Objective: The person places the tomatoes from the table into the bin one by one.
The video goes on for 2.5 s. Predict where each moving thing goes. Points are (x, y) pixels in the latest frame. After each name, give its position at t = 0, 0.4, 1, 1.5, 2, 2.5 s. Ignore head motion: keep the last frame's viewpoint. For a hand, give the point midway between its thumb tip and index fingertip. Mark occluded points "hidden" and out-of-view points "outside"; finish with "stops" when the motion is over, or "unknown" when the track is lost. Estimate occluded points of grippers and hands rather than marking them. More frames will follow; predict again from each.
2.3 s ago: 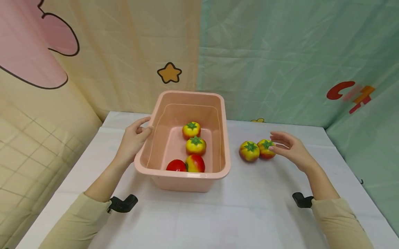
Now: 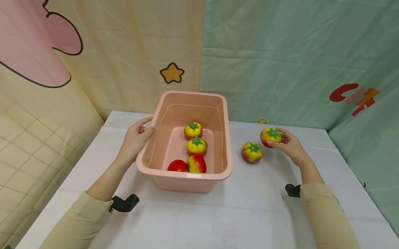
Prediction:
yellow-red toy tomato: (271, 137) (266, 127) (252, 111) (233, 100) (217, 93) (202, 91)
right hand: (272, 134) (268, 123) (253, 106) (234, 95) (217, 88) (202, 86)

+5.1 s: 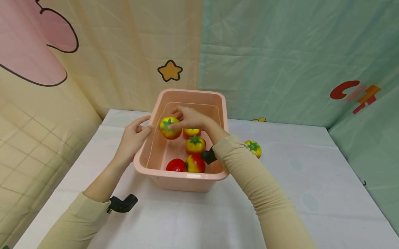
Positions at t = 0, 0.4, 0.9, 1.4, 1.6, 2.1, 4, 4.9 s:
yellow-red toy tomato: (170, 128) (171, 138) stops
yellow-red toy tomato: (254, 149) (254, 149) (254, 149) (254, 149) (254, 149) (254, 149) (241, 131) (230, 118)
right hand: (167, 121) (169, 112) (193, 89) (231, 110) (237, 122) (248, 141) (243, 128) (236, 113)

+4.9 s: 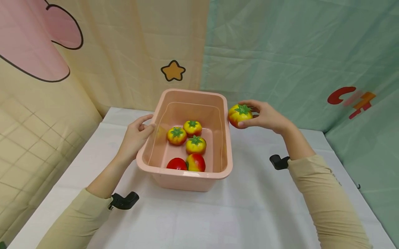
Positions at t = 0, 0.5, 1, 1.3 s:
yellow-red toy tomato: (240, 116) (226, 111) (210, 105) hidden
right hand: (237, 114) (223, 109) (205, 103) unknown

